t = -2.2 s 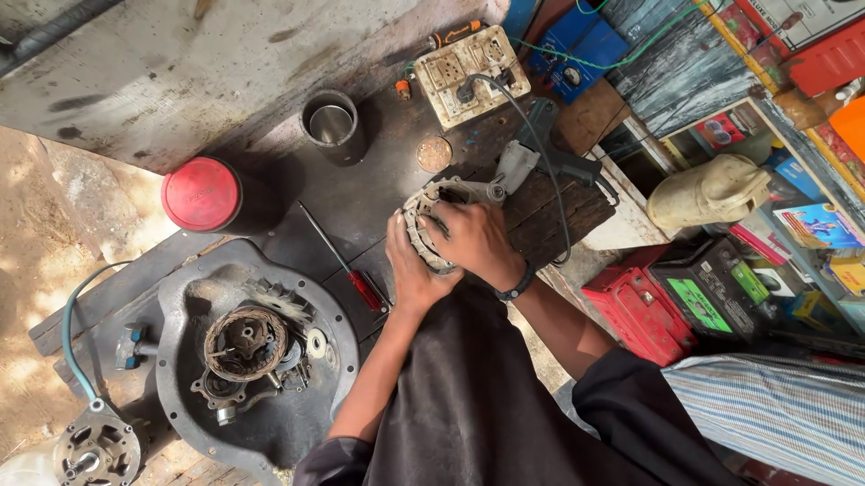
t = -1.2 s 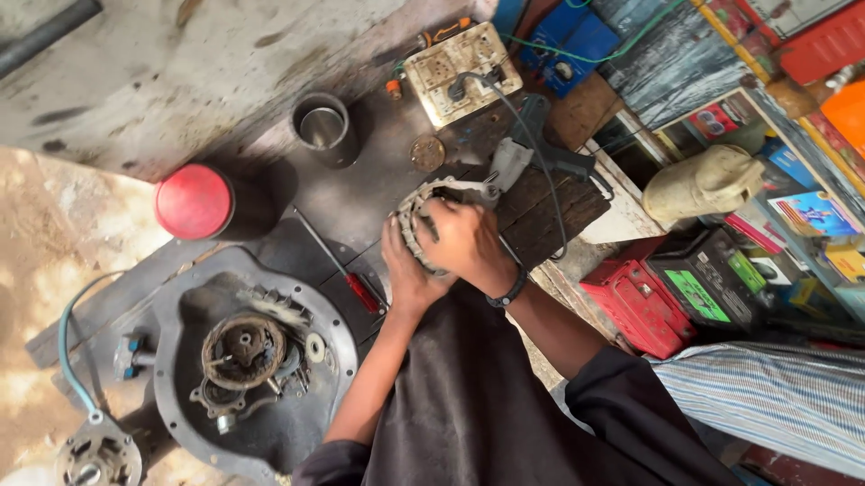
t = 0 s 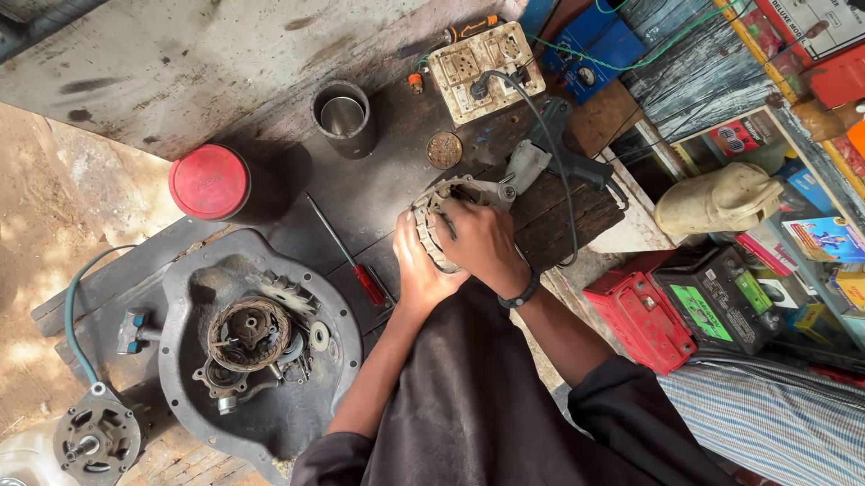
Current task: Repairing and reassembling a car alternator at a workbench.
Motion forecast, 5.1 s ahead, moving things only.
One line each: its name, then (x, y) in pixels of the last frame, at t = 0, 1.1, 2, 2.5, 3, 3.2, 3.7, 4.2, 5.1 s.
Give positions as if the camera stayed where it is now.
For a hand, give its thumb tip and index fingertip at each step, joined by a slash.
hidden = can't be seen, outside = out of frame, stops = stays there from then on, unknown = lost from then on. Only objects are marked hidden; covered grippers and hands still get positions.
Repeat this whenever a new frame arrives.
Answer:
right hand: (437, 217)/(446, 213) (438, 217)/(448, 212) (440, 228)/(425, 212) (441, 216)/(443, 201) (436, 220)/(447, 206) (438, 222)/(431, 209) (431, 221)/(435, 205) (430, 216)/(441, 210) (431, 214)/(449, 213)

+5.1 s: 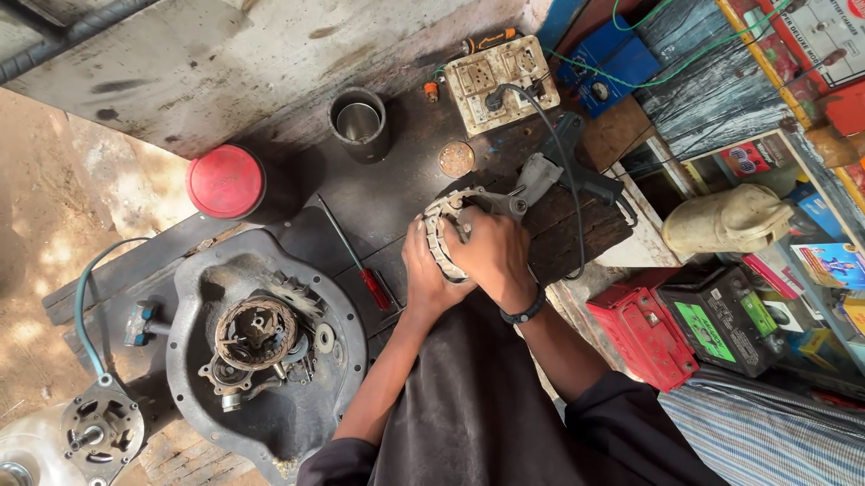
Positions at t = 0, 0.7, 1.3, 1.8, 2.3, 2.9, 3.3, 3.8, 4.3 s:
small dark piece of sandpaper: (459, 229) (482, 246) (461, 236) (458, 233) (482, 222) (462, 232) (470, 219) (463, 230) (461, 230)
right hand: (445, 222)/(462, 222) (468, 241)/(454, 219) (446, 229)/(456, 225) (444, 226)/(459, 227) (455, 223)/(452, 222) (449, 233)/(449, 214) (457, 217)/(456, 211) (451, 233)/(445, 209) (449, 232)/(451, 213)

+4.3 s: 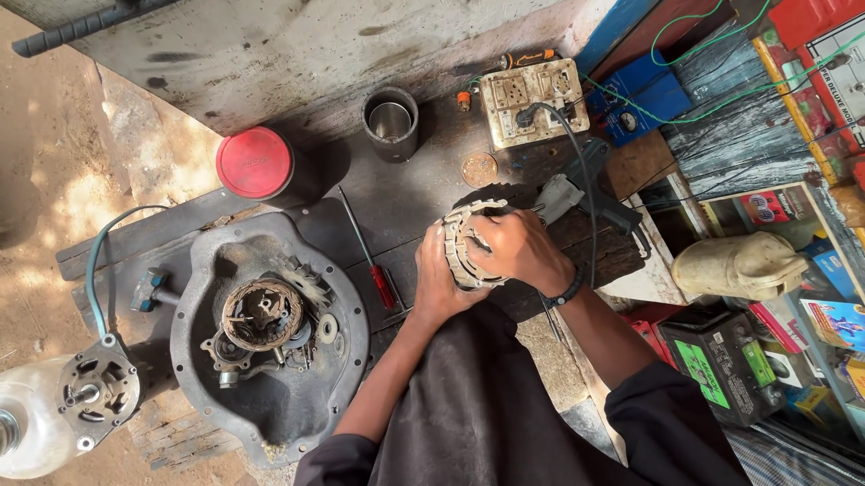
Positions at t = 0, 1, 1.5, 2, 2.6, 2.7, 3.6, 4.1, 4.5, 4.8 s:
small dark piece of sandpaper: (480, 242) (519, 254) (477, 241) (503, 222) (540, 212) (523, 210) (499, 207) stops
right hand: (467, 242)/(471, 224) (509, 235)/(512, 252) (468, 239)/(470, 227) (487, 229)/(489, 219) (528, 217)/(526, 219) (506, 213)/(509, 208) (487, 212)/(479, 205) (483, 209)/(490, 207) (481, 205)/(490, 203) (488, 209)/(489, 206)

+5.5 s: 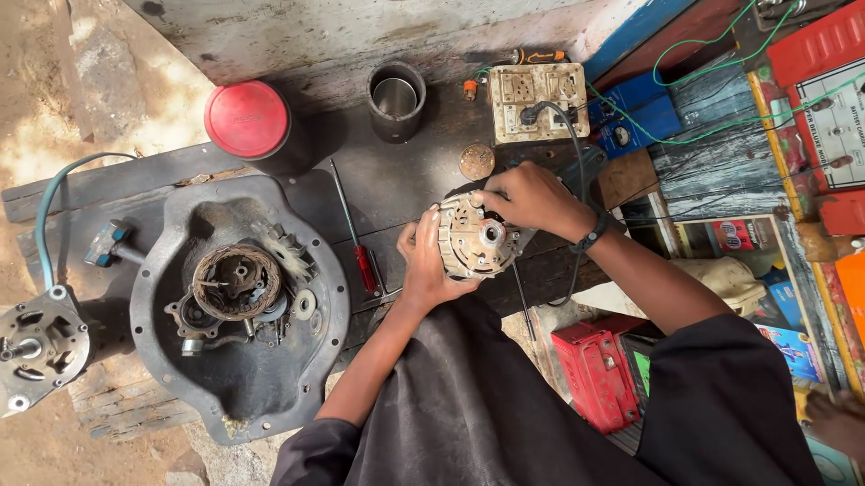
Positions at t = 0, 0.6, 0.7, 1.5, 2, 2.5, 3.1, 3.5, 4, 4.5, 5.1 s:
aluminium alternator housing: (480, 236) (481, 238) (480, 237) (474, 234) (478, 234) (482, 238) (489, 238) (485, 221) (488, 218) (480, 226) (530, 214)
small dark piece of sandpaper: (496, 196) (494, 204) (492, 206) (535, 196) hidden hidden hidden hidden hidden hidden hidden
left hand: (480, 278)/(435, 213) (476, 281)/(444, 215) (477, 281)/(444, 216) (480, 278)/(426, 212) (484, 279)/(429, 212) (485, 283)/(435, 212) (493, 278)/(446, 213) (484, 268)/(438, 214) (488, 259)/(440, 204) (486, 265)/(467, 206) (527, 252)/(507, 176)
right hand: (477, 199)/(489, 198) (485, 208)/(488, 200) (488, 211)/(487, 201) (513, 191)/(516, 186) (548, 212)/(541, 231) (543, 227)/(534, 234) (551, 232)/(544, 250) (477, 231)/(463, 237) (320, 276)/(310, 282) (627, 238)/(615, 243) (540, 241)/(526, 228)

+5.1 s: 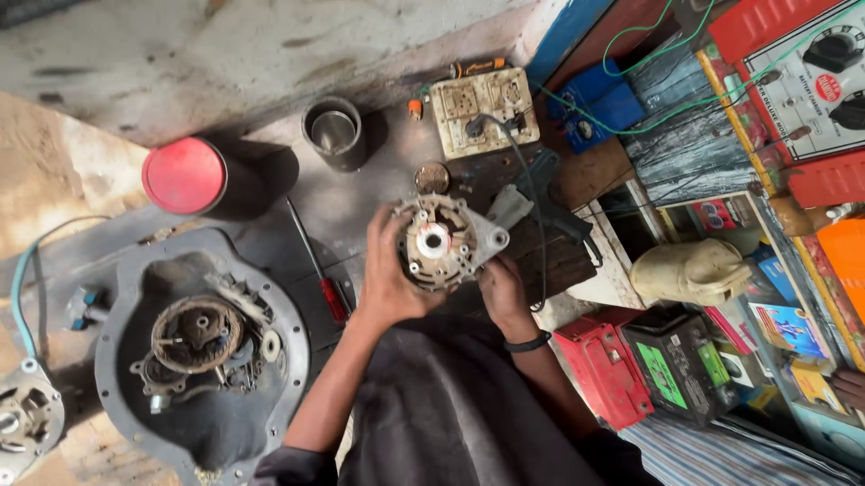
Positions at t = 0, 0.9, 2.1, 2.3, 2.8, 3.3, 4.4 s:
left hand: (450, 280)/(403, 211) (446, 235)/(422, 193) (430, 218)/(425, 206) (426, 218)/(422, 208) (426, 221)/(420, 208) (427, 227)/(432, 200) (440, 213)/(432, 206)
right hand: (487, 255)/(473, 244) (468, 215)/(464, 195) (474, 230)/(468, 228) (473, 229)/(462, 226) (463, 215)/(463, 201) (473, 243)/(472, 231) (474, 243)/(471, 232)

